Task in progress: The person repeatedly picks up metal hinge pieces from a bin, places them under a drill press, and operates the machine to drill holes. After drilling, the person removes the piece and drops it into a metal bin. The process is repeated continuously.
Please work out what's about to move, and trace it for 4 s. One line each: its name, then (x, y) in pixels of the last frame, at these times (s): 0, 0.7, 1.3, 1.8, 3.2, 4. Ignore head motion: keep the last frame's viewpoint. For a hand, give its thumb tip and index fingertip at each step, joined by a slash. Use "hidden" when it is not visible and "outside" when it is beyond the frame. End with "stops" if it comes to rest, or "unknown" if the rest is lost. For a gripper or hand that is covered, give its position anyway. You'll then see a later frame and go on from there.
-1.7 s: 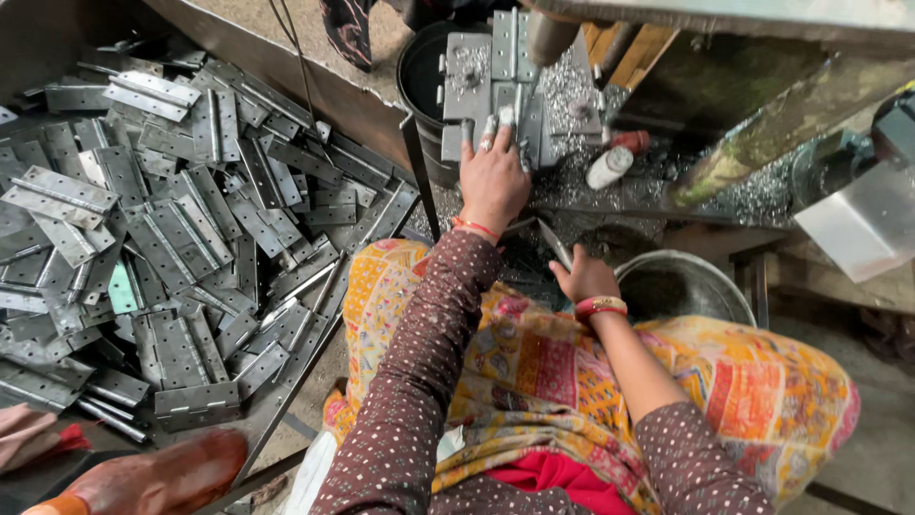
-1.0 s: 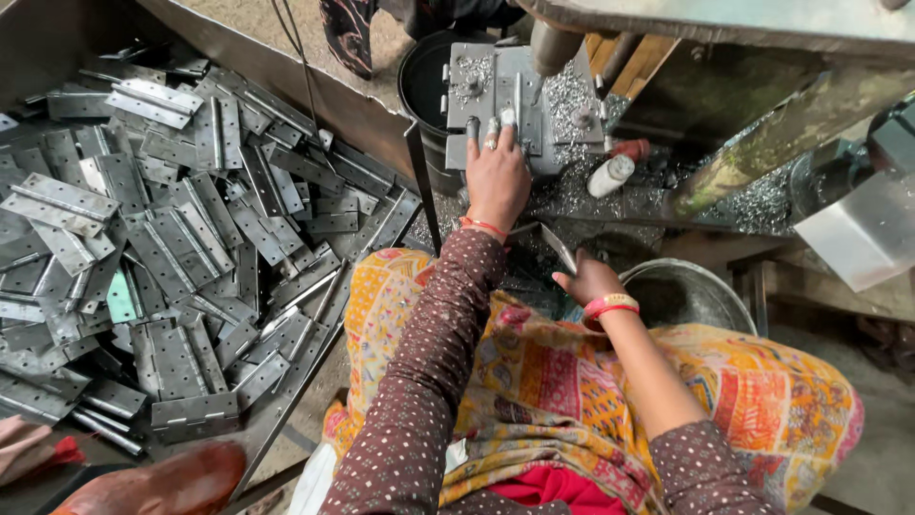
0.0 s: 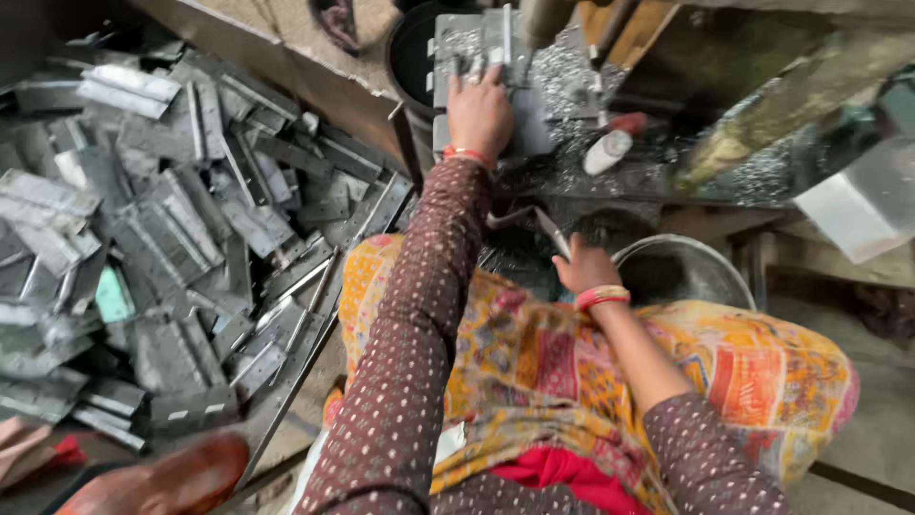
steel hinge: (505, 46) (513, 74) (527, 131) (500, 149) (517, 86) (511, 65)
left hand: (501, 112)/(502, 114) (506, 117)/(505, 125) (515, 151)/(513, 131) (507, 179)/(489, 156) (519, 130)/(516, 127) (516, 128)/(516, 134)
right hand: (550, 271)/(575, 251) (560, 253)/(588, 233) (601, 214)/(631, 195) (594, 219)/(620, 200) (557, 257)/(587, 240) (561, 279)/(584, 264)

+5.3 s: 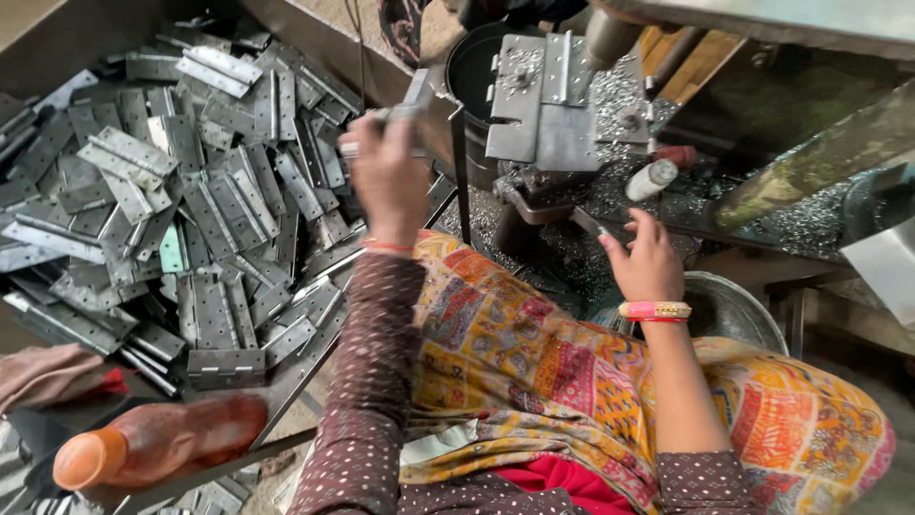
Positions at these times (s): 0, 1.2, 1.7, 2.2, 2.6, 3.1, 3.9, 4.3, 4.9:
metal drill press lever: (598, 230) (589, 230) (582, 241) (581, 247) (580, 252) (598, 242) (598, 242) (579, 252) (576, 253)
steel hinge: (402, 117) (559, 119) (558, 106) (563, 88) (564, 68) (566, 165) (531, 138) (559, 125) (554, 107)
left hand: (402, 148)/(408, 117) (550, 158)/(547, 146) (551, 148)/(549, 135) (551, 143)/(551, 139) (544, 119)/(545, 121) (560, 202)/(558, 184) (542, 171)/(522, 154) (547, 161)/(546, 140) (551, 138)/(547, 119)
right hand: (603, 236)/(634, 211) (583, 258)/(615, 249) (580, 267)/(608, 252) (575, 270)/(604, 260) (571, 273)/(598, 257) (636, 218)/(669, 200) (630, 224)/(662, 207) (576, 264)/(607, 246) (573, 276)/(597, 263)

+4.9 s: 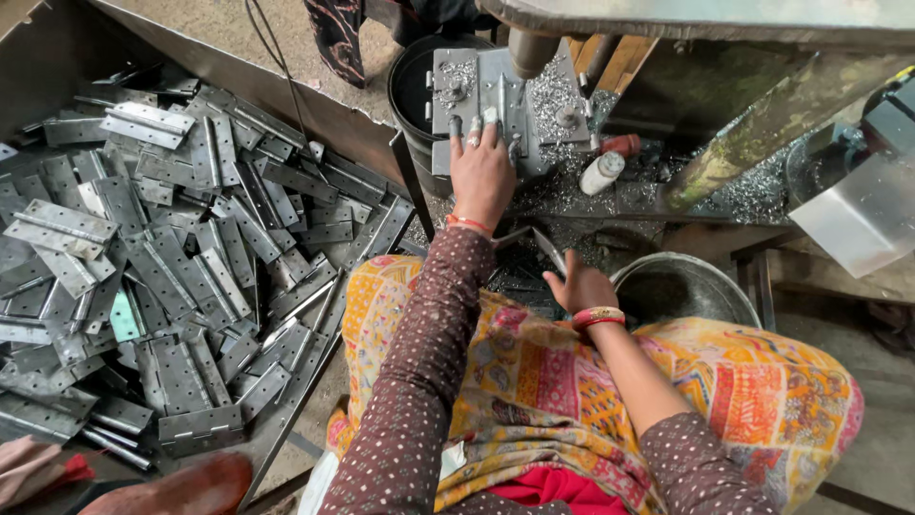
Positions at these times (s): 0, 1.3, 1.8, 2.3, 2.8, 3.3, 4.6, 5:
metal drill press lever: (549, 250) (561, 246) (558, 237) (558, 237) (558, 237) (554, 244) (556, 229) (551, 253)
steel hinge: (502, 113) (501, 74) (501, 77) (501, 77) (501, 77) (501, 77) hidden hidden
steel hinge: hidden hidden (218, 292) (318, 164) (511, 160) (507, 123) (504, 90) (498, 78)
left hand: (504, 143)/(497, 125) (484, 129)/(486, 127) (240, 290)/(215, 292) (318, 198)/(303, 179) (520, 203)/(508, 173) (510, 169)/(502, 151) (499, 139)/(500, 140) (494, 125)/(495, 137)
right hand: (550, 273)/(572, 257) (557, 268)/(580, 256) (595, 237)/(613, 218) (577, 232)/(600, 204) (566, 237)/(587, 213) (548, 270)/(577, 248) (559, 260)/(586, 245) (549, 275)/(571, 248)

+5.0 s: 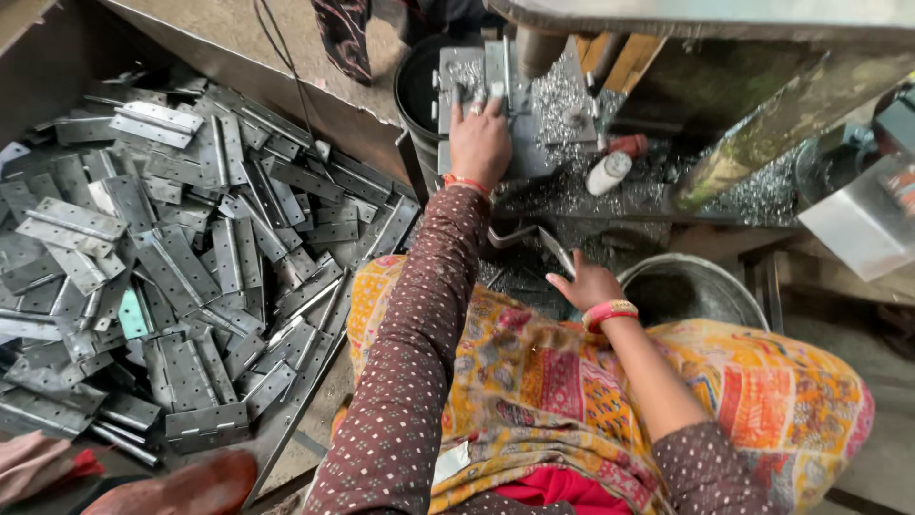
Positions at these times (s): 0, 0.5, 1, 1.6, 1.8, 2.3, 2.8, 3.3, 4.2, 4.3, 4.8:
metal drill press lever: (556, 252) (575, 242) (575, 242) (558, 241) (555, 243) (557, 252) (550, 257) (557, 258) (563, 231) stops
steel hinge: (506, 76) (534, 179) (482, 136) (515, 131) (512, 125) (512, 115) (508, 100) (509, 80) (514, 73) stops
steel hinge: hidden hidden hidden hidden hidden hidden hidden hidden (253, 249) (259, 242) (403, 113)
left hand: (501, 123)/(502, 135) (528, 209)/(529, 193) (492, 157)/(476, 127) (513, 172)/(507, 153) (510, 172)/(507, 161) (510, 154)/(506, 142) (510, 149)/(509, 137) (497, 128)/(501, 126) (280, 256)/(260, 244) (279, 253)/(267, 246) (398, 162)/(395, 132)
right hand: (553, 275)/(576, 248) (600, 214)/(632, 193) (595, 219)/(625, 195) (555, 250)/(598, 222) (547, 266)/(577, 245) (557, 277)/(580, 259) (549, 277)/(573, 268) (555, 279)/(581, 268) (597, 235)/(616, 217) (596, 236)/(616, 217) (585, 234)/(608, 207)

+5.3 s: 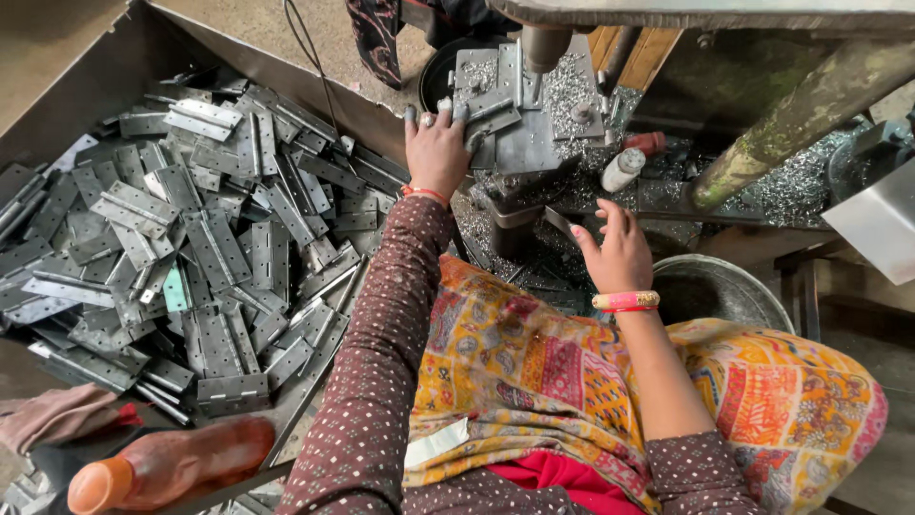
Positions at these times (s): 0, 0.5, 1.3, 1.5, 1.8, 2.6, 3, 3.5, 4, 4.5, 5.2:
metal drill press lever: (563, 225) (563, 225) (574, 224) (564, 254) (572, 227) (567, 247) (571, 234) (571, 234) (571, 234) (567, 233) (567, 241)
steel hinge: (483, 114) (528, 151) (527, 111) (522, 115) (532, 101) (522, 69) (525, 114) (518, 118) (499, 145) (524, 118) (525, 127)
left hand: (476, 143)/(466, 114) (533, 178)/(517, 154) (522, 151)/(519, 141) (517, 151)/(514, 141) (525, 144)/(522, 132) (514, 113)/(516, 112) (527, 163)/(523, 169) (521, 144)/(521, 135) (507, 178)/(492, 146) (523, 160)/(517, 137) (522, 165)/(519, 145)
right hand: (577, 233)/(604, 205) (577, 229)/(603, 203) (575, 260)/(604, 244) (564, 273)/(588, 261) (573, 260)/(601, 242) (566, 263)/(593, 252) (599, 220)/(629, 199) (600, 217)/(634, 194) (601, 213)/(633, 190) (558, 265)/(589, 243) (565, 272)/(591, 245)

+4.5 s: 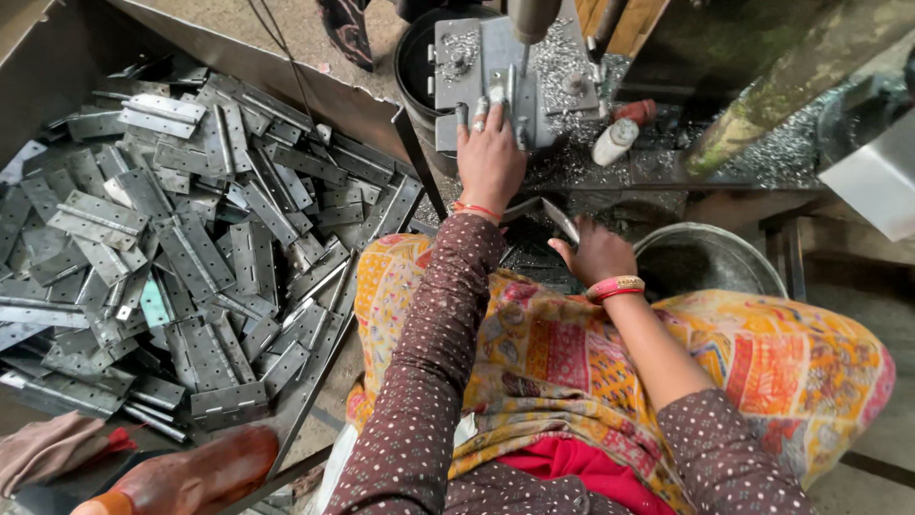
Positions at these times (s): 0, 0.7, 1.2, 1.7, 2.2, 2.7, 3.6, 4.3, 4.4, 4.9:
steel hinge: (510, 104) (512, 114) (510, 96) (507, 59) (519, 41) (510, 56) stops
steel hinge: hidden hidden hidden hidden hidden hidden (226, 233) (350, 120) (447, 105) (516, 125)
left hand: (512, 148)/(505, 124) (512, 153)/(507, 133) (509, 145)/(505, 127) (511, 131)/(510, 130) (511, 114)/(512, 114) (274, 243)/(259, 229) (247, 247)/(227, 222) (348, 147)/(352, 121) (438, 139)/(436, 119) (520, 163)/(510, 146)
right hand: (554, 253)/(583, 228) (561, 260)/(585, 230) (560, 263)/(585, 243) (560, 259)/(584, 241) (567, 259)/(592, 245) (607, 223)/(622, 201) (598, 218)/(618, 194) (584, 221)/(607, 191) (580, 224)/(602, 198) (558, 243)/(584, 226)

